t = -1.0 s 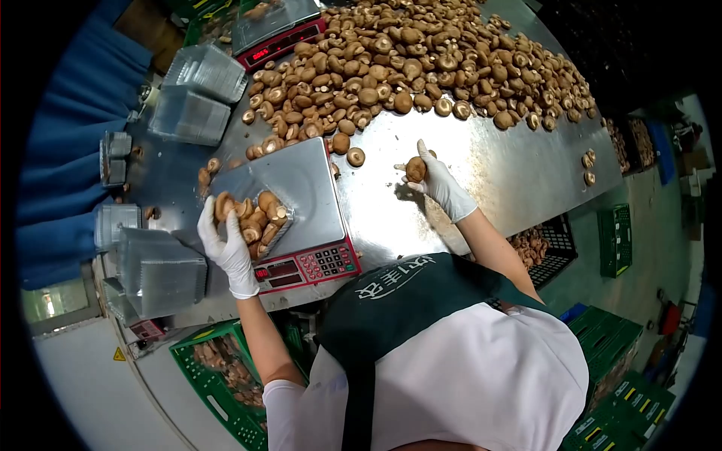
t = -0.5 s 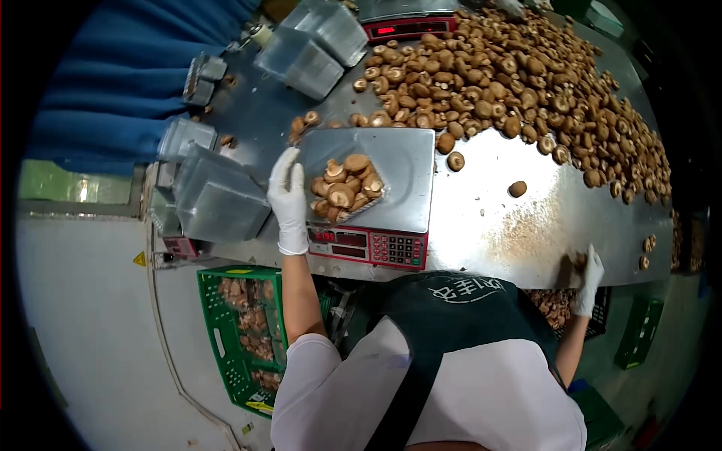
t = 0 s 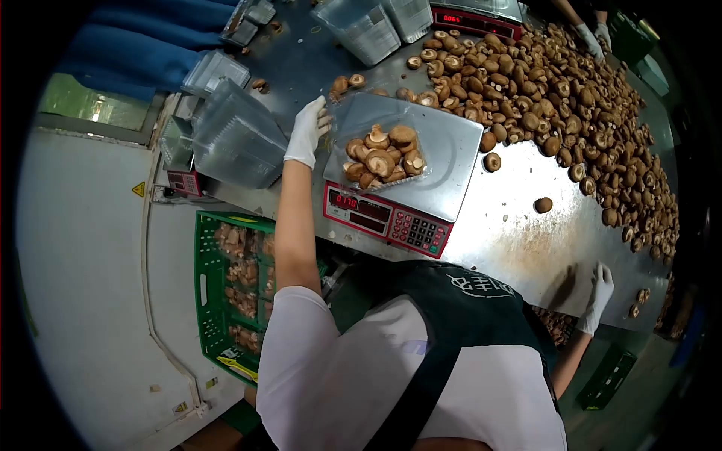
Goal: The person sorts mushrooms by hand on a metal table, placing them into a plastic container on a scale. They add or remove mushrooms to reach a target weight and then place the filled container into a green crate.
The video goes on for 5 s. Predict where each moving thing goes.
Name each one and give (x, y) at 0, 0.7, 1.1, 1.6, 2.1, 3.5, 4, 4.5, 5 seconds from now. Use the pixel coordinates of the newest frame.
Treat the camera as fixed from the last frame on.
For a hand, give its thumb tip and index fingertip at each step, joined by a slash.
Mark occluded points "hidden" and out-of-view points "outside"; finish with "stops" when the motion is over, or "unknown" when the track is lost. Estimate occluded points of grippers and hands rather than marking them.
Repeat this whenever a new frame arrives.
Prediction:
clear plastic container of mushrooms: (381, 156) (397, 159) (411, 164) (421, 216) (355, 212) hidden hidden hidden hidden
empty clear plastic container: hidden hidden hidden hidden hidden (252, 145) (245, 140) (364, 128) (397, 140)
left hand: (320, 97)/(318, 102) (350, 181)/(349, 172) (366, 190)/(364, 184) (389, 209)/(381, 185) (322, 260)/(319, 224) (226, 144)/(222, 126) (191, 124)/(194, 120) (360, 159)/(368, 151) (404, 176)/(406, 164)
right hand: (599, 265)/(595, 264) (432, 173)/(439, 179) (453, 193)/(456, 187) (474, 198)/(473, 190) (387, 251)/(389, 243) (390, 261)/(389, 262) (443, 268)/(441, 270) (477, 264)/(474, 266) (613, 206)/(615, 200)

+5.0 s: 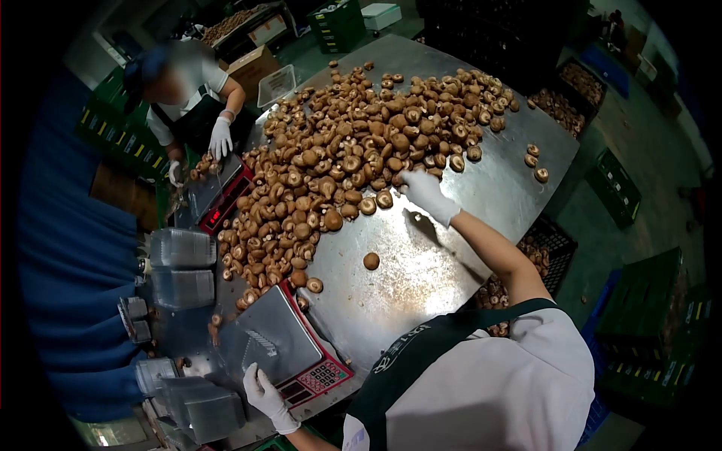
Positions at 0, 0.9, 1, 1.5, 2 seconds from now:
left hand: (259, 373)/(254, 366) (336, 286)/(331, 275) (339, 280)/(325, 265) (294, 199)/(269, 184) (329, 182)/(309, 169)
right hand: (404, 187)/(402, 180) (534, 220)/(542, 218) (519, 209)/(525, 205) (333, 131)/(340, 112) (336, 165)/(338, 147)

